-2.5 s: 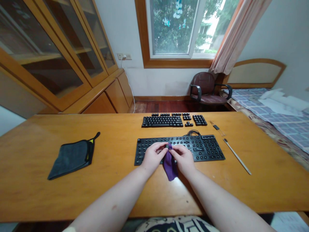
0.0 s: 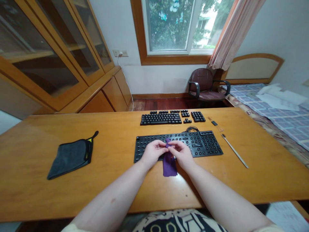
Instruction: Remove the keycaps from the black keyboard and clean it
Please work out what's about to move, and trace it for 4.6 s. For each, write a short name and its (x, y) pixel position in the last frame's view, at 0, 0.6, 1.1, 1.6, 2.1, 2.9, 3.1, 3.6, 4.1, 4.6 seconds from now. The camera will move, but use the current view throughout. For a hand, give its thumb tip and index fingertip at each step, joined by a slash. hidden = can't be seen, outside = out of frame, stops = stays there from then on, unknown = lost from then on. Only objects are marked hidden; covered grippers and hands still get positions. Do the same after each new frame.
black keycap: (167, 146) (168, 148) (167, 147) (169, 146) (157, 136) (142, 135) hidden hidden hidden hidden
left hand: (170, 150)/(165, 147) (171, 152)/(165, 147) (171, 152)/(165, 148) (170, 150)/(166, 147) (157, 138)/(156, 134) (144, 134)/(146, 132) (145, 134)/(146, 133) (146, 135)/(146, 135) stops
right hand: (168, 148)/(168, 146) (169, 148)/(170, 147) (168, 147)/(169, 148) (170, 145)/(171, 148) (175, 141)/(175, 143) stops

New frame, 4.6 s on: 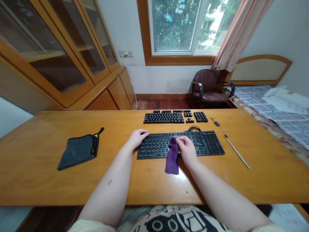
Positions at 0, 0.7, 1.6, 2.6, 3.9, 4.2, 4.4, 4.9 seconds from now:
left hand: (150, 134)/(150, 133) (150, 136)/(150, 134) (150, 136)/(150, 135) (149, 133)/(149, 133) (154, 110)/(153, 108) unknown

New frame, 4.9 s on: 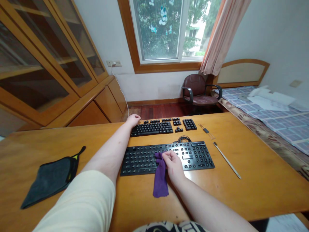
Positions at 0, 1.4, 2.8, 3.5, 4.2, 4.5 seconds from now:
black keycap: (140, 119) (154, 160) (155, 156) (154, 159) stops
left hand: (143, 117)/(141, 117) (156, 158)/(155, 159) (156, 158)/(155, 153) (156, 158)/(154, 156) (155, 158)/(152, 159) (155, 157)/(152, 159)
right hand: (162, 154)/(164, 157) (157, 162)/(155, 158) (162, 155)/(160, 153) (158, 160)/(157, 157) (158, 162)/(156, 159) (159, 161)/(157, 160)

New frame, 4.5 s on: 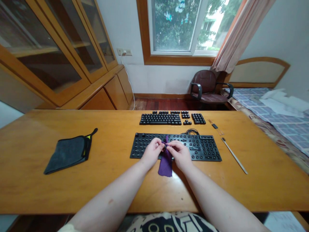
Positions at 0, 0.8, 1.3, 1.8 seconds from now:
left hand: (165, 144)/(161, 146) (166, 148)/(168, 142) (165, 150)/(167, 147) (167, 151)/(168, 148)

